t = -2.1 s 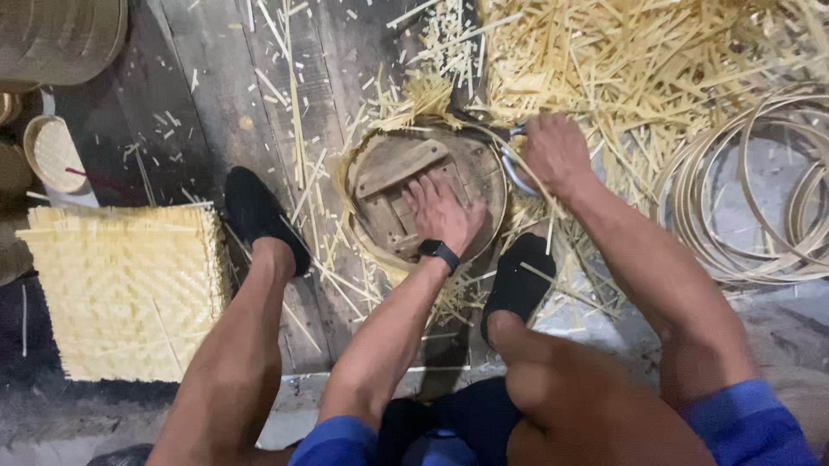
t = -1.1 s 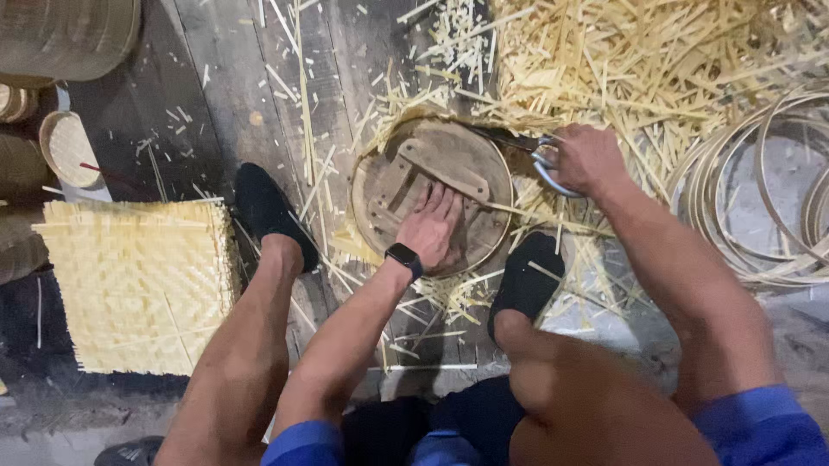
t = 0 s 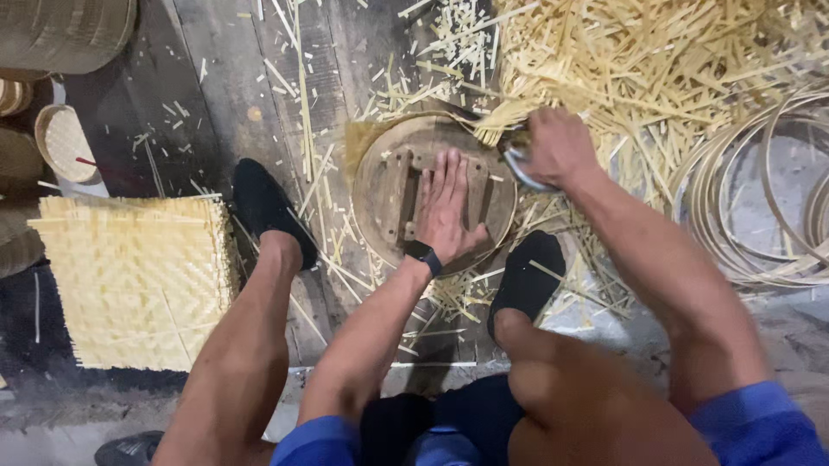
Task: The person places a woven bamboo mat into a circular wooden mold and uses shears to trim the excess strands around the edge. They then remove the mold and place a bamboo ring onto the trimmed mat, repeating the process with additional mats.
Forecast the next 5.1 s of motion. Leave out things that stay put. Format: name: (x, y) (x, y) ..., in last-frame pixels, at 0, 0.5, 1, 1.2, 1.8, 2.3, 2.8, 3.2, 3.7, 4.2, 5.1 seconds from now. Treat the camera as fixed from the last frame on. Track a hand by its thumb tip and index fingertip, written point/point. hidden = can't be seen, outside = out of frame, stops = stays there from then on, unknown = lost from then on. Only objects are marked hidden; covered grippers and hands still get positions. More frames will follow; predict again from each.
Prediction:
large metal shears: (513, 145) (516, 151) (514, 149) (533, 150) (513, 136) (528, 128) (612, 122) stops
round wooden mold: (434, 193) (433, 196) (426, 196) (427, 193) (431, 188) (432, 187) (445, 191) (451, 192) (435, 192) (441, 195) (442, 175)
round woven bamboo tray: (434, 193) (432, 196) (426, 195) (427, 192) (431, 188) (432, 187) (448, 189) (455, 188) (439, 192) (441, 196) (441, 177)
left hand: (481, 227)/(462, 155) (466, 245)/(473, 176) (490, 195)/(430, 171) (488, 217)/(443, 173) (482, 240)/(455, 181) (466, 252)/(462, 191) (467, 122)/(472, 107) (469, 122)/(466, 107) (380, 142)/(373, 144) (363, 205)/(360, 214) (403, 238)/(402, 245)
right hand: (522, 153)/(543, 137) (521, 157)/(546, 150) (534, 148)/(549, 148) (549, 153)/(553, 144) (525, 142)/(545, 138) (535, 128)/(553, 125) (554, 166)/(572, 166) (511, 175)/(521, 185) (612, 124)/(594, 131) (515, 212)/(518, 208) (516, 200)/(526, 199)

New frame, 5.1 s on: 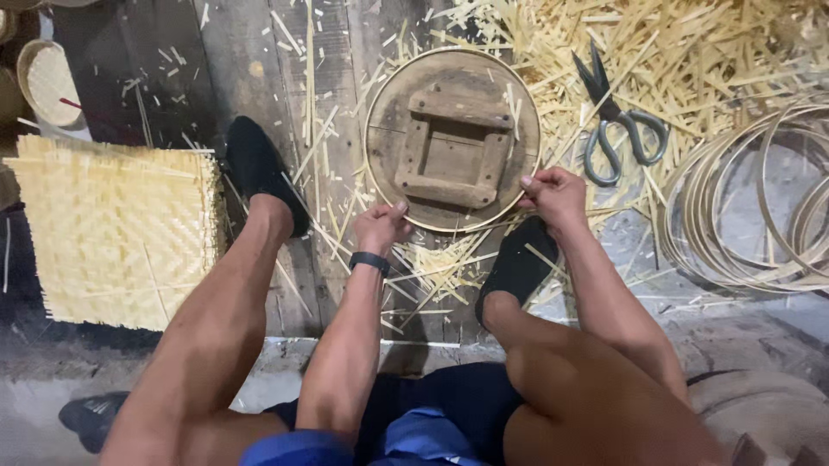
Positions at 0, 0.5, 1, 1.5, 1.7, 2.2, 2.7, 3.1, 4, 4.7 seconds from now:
round wooden mold: (452, 140) (476, 112) (548, 205) (564, 222) (560, 209) (452, 136) (454, 141) (420, 127) stops
round woven bamboo tray: (452, 140) (437, 92) (373, 87) outside outside stops
square woven bamboo mat: (119, 230) (119, 230) (119, 230) (119, 230) (119, 230) (119, 230) (119, 230) (108, 230) (94, 210) (104, 199)
bunch of woven bamboo mats: (122, 234) (122, 234) (122, 234) (122, 234) (122, 234) (122, 234) (122, 234) (122, 234) (111, 213) (128, 198)
left hand: (403, 202)/(402, 210) (400, 178)/(381, 148) (275, 127)/(300, 115) outside (415, 44)/(400, 15) (224, 252)/(155, 233) (221, 250)/(208, 234) (209, 242)/(182, 236) (195, 193)/(184, 185) (116, 249)/(131, 245)
right hand: (525, 174)/(534, 174) (446, 169)/(462, 126) (613, 220)/(576, 180) (641, 236)/(607, 198) (622, 204)/(587, 167) (536, 172)/(505, 161) (508, 188)/(504, 176) (455, 234)/(448, 237) (468, 225)/(463, 228) (467, 221)/(459, 224)

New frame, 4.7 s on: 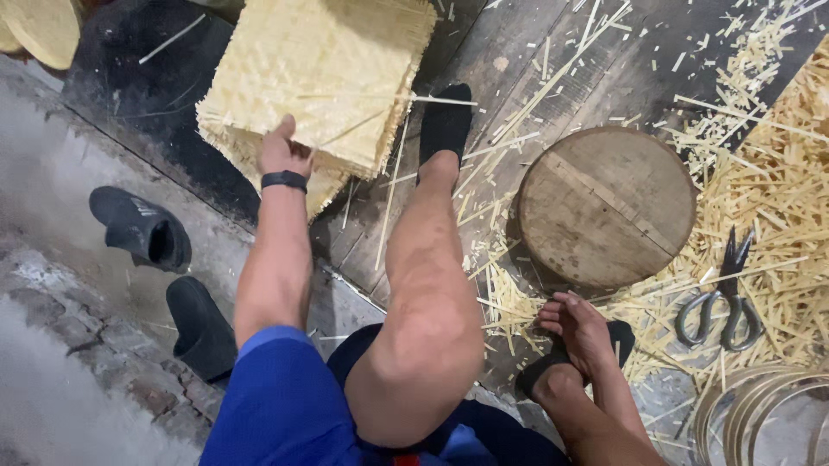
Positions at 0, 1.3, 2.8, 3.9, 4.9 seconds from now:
square woven bamboo mat: (319, 75) (629, 225) (604, 206) stops
bunch of woven bamboo mats: (316, 85) (356, 83) stops
left hand: (288, 115)/(290, 120) (537, 195)/(528, 183) (526, 184)/(508, 178) (515, 168)/(490, 136) (554, 161)/(539, 126)
right hand: (572, 298)/(556, 296) (667, 277)/(728, 284) outside outside outside

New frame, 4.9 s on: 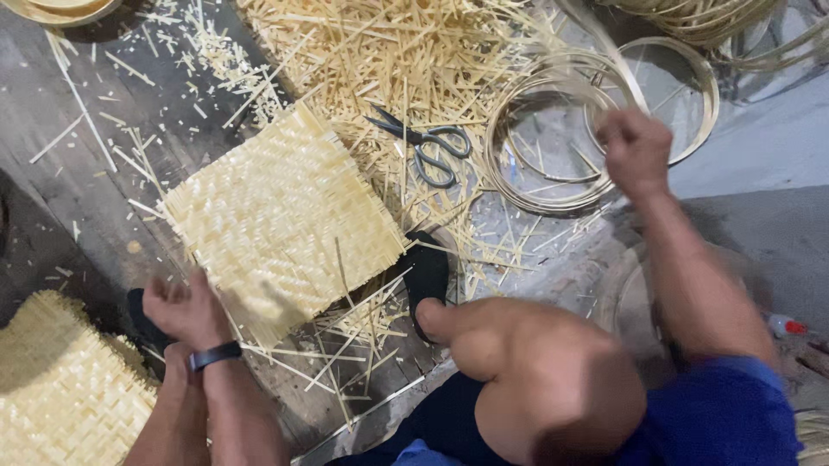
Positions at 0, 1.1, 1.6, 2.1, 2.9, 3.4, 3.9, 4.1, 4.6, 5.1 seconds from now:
square woven bamboo mat: (285, 223) (285, 223) (285, 223) (285, 223) (285, 223) (285, 223) (302, 234) (295, 239) (297, 241) (308, 245)
thin bamboo ring: (589, 58) (286, 231) (269, 237) (279, 230) (287, 225) (281, 234) (294, 239) (285, 240) (286, 240) (298, 243)
left hand: (198, 270)/(155, 274) (170, 271)/(192, 294) (204, 282)/(201, 284) (222, 279)/(214, 278) (233, 278)/(231, 283) (219, 240)/(189, 229) (236, 185)/(238, 184) (235, 184)/(238, 184) (238, 177)/(240, 190) (248, 184)/(243, 210)
right hand: (607, 116)/(603, 128) (341, 118)/(362, 149) (338, 193)/(324, 172) (345, 190)/(347, 180) (355, 192)/(357, 185) (315, 252)/(308, 222) (301, 319)/(276, 287) (260, 194)/(248, 173) (274, 156)/(287, 147) (286, 156)/(309, 156)

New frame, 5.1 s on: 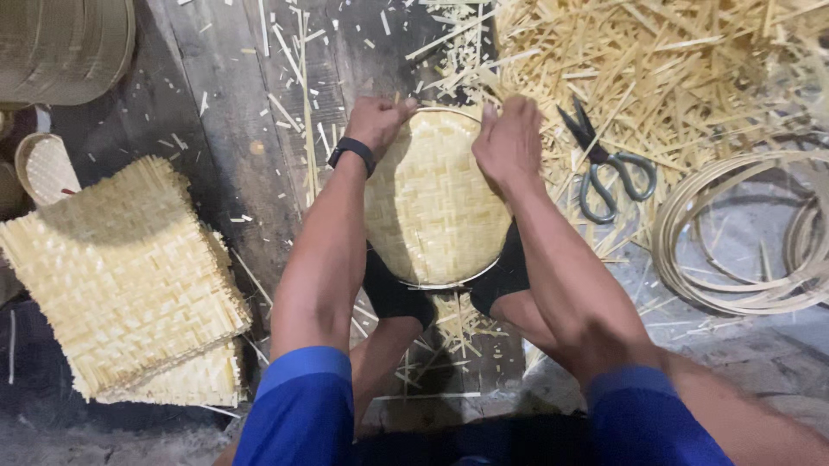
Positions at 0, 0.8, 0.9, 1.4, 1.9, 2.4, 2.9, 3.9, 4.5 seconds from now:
round wooden mold: hidden hidden hidden hidden hidden hidden (475, 142) (475, 207) (469, 209)
square woven bamboo mat: (435, 197) (434, 204) (433, 209) (443, 210) (430, 192) (435, 181) (438, 175) (474, 202) (468, 203)
thin bamboo ring: (435, 197) (441, 201) (440, 206) (448, 207) (430, 200) (436, 188) (445, 178) (474, 207) (467, 208)
left hand: (414, 102)/(391, 129) (340, 165)/(348, 188) (340, 171)/(354, 194) (349, 165)/(363, 190) (338, 184)/(319, 183) (333, 185)/(349, 196) (297, 183)/(326, 175) (426, 248)/(411, 201) (494, 161)/(410, 170)
right hand: (486, 99)/(502, 105) (344, 157)/(395, 156) (347, 158)/(404, 164) (352, 160)/(410, 164) (647, 213)/(671, 194) (539, 200)/(539, 202) (649, 154)/(604, 139) (504, 211)/(471, 181) (605, 196)/(645, 176)

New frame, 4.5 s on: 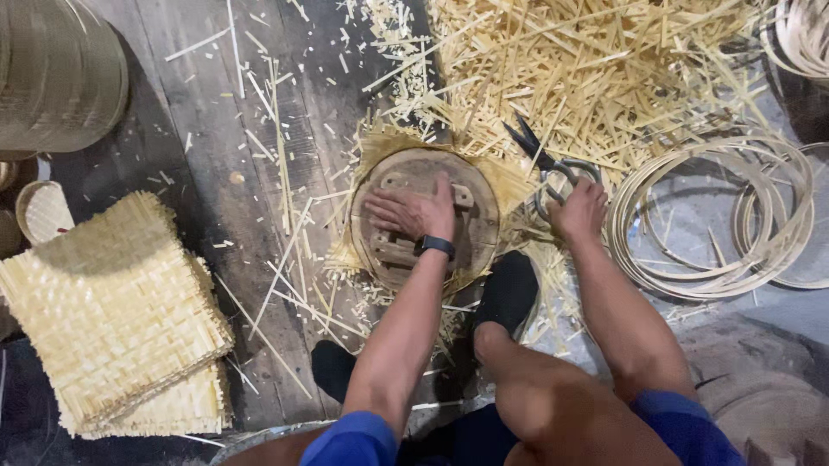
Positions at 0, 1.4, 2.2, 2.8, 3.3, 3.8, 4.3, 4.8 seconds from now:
large metal shears: (549, 166) (503, 194) (482, 175) (485, 180) (501, 172) (490, 183) (475, 180) (484, 184)
round wooden mold: (425, 217) (413, 215) (407, 219) (402, 214) (409, 216) (416, 220) (409, 228) (408, 225)
square woven bamboo mat: (427, 215) (413, 218) (407, 221) (402, 216) (406, 218) (414, 221) (407, 228) (407, 225)
thin bamboo ring: (425, 217) (413, 215) (407, 219) (402, 214) (409, 216) (416, 220) (409, 228) (408, 225)
left hand: (440, 174)/(371, 189) (455, 234)/(436, 179) (429, 262)/(445, 207) (456, 238)/(417, 199) (443, 270)/(430, 215) (445, 276)/(438, 228) (451, 210)/(387, 192) (453, 248)/(415, 195)
right hand: (553, 198)/(582, 176) (507, 203)/(521, 191) (488, 185)/(502, 170) (495, 188)/(516, 184) (501, 193)/(521, 177) (499, 197)/(522, 176) (483, 190)/(498, 168) (491, 194)/(512, 190)

